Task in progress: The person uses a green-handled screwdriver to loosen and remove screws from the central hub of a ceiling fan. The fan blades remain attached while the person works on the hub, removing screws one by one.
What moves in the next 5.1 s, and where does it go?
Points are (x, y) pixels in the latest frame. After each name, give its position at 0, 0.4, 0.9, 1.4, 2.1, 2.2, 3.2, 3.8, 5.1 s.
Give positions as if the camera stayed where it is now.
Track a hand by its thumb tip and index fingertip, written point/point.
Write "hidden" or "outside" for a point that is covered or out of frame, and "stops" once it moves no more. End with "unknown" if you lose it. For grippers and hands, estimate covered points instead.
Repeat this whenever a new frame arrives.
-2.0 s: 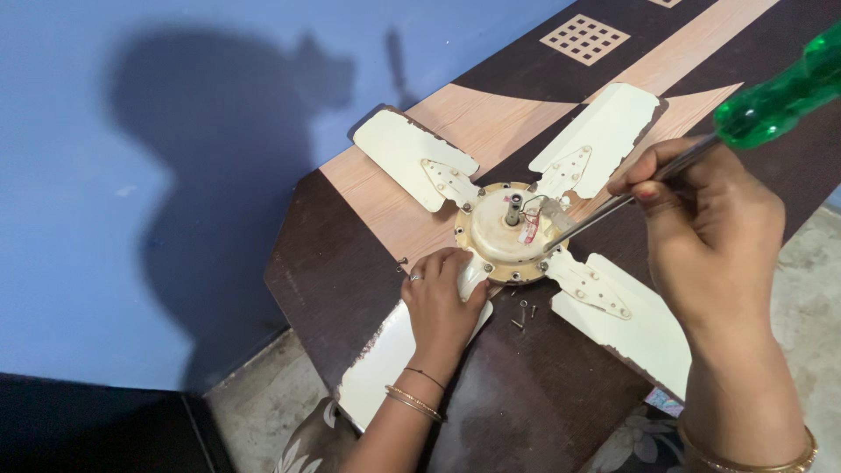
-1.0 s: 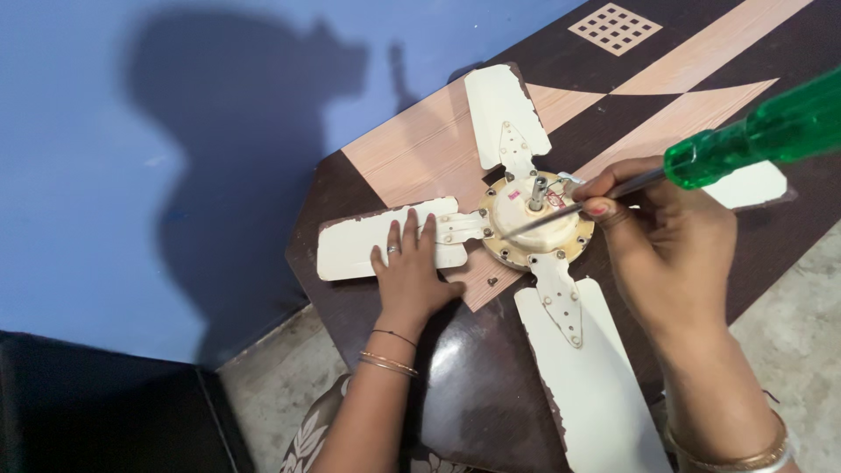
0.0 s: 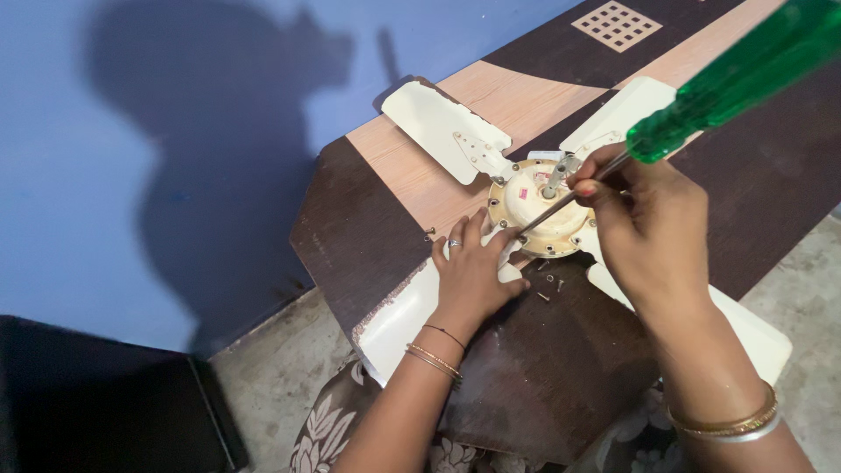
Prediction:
green-handled screwdriver: (650, 141) (645, 148) (652, 151) (661, 143) (596, 114) (587, 115) (605, 108) (662, 100) (538, 88)
left hand: (526, 293)/(517, 234) (523, 291)/(514, 233) (527, 281)/(516, 235) (520, 257)/(518, 237) (521, 249)/(515, 248) (520, 250)/(513, 249) (520, 250)/(514, 241) (505, 245)/(493, 221) (508, 245)/(486, 213)
right hand: (587, 182)/(586, 172) (584, 186)/(582, 175) (591, 185)/(588, 176) (597, 186)/(593, 175) (559, 159)/(583, 116) (571, 135)/(619, 68) (618, 126)/(570, 143) (704, 115)/(653, 109) (617, 37)/(529, 138)

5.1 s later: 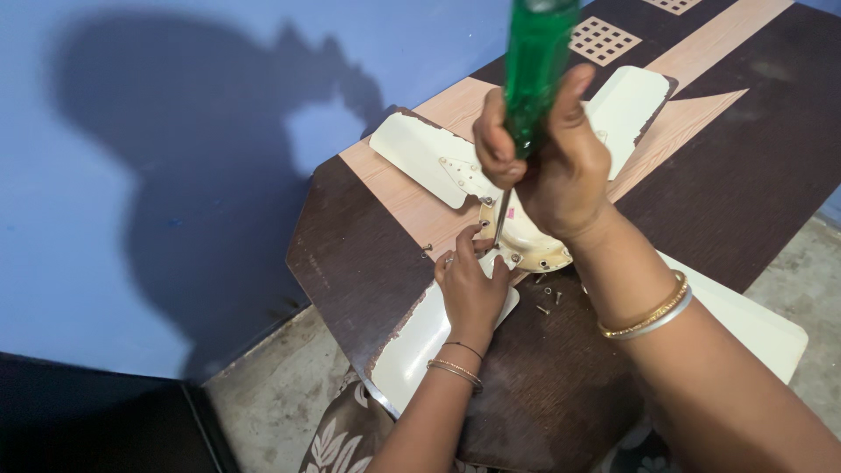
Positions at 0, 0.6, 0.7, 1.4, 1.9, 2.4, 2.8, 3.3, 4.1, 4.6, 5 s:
green-handled screwdriver: (526, 118) (530, 112) (525, 116) (501, 111) (561, 116) (563, 109) (519, 121) (490, 115) (522, 107) (534, 100) (543, 103)
right hand: (597, 73)/(518, 163) (564, 118)/(506, 141) (564, 126)/(502, 148) (525, 110)/(468, 107) (615, 105)/(535, 126) (592, 109)/(533, 122) (546, 120)/(497, 148) (536, 65)/(489, 142) (501, 115)/(492, 100) (540, 107)/outside (543, 128)/(537, 51)

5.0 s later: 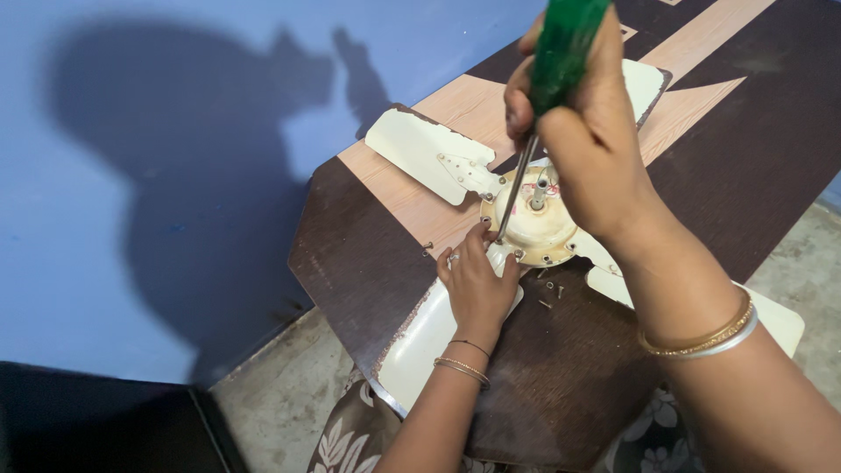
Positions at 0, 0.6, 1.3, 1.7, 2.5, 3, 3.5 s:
green-handled screwdriver: (548, 95) (567, 88) (531, 111) (550, 104) (554, 108) (532, 103) (607, 94)
right hand: (548, 120)/(541, 42) (554, 85)/(560, 44) (513, 129)/(510, 99) (531, 115)/(533, 88) (537, 122)/(533, 96) (516, 111)/(535, 60) (564, 98)/(601, 52)

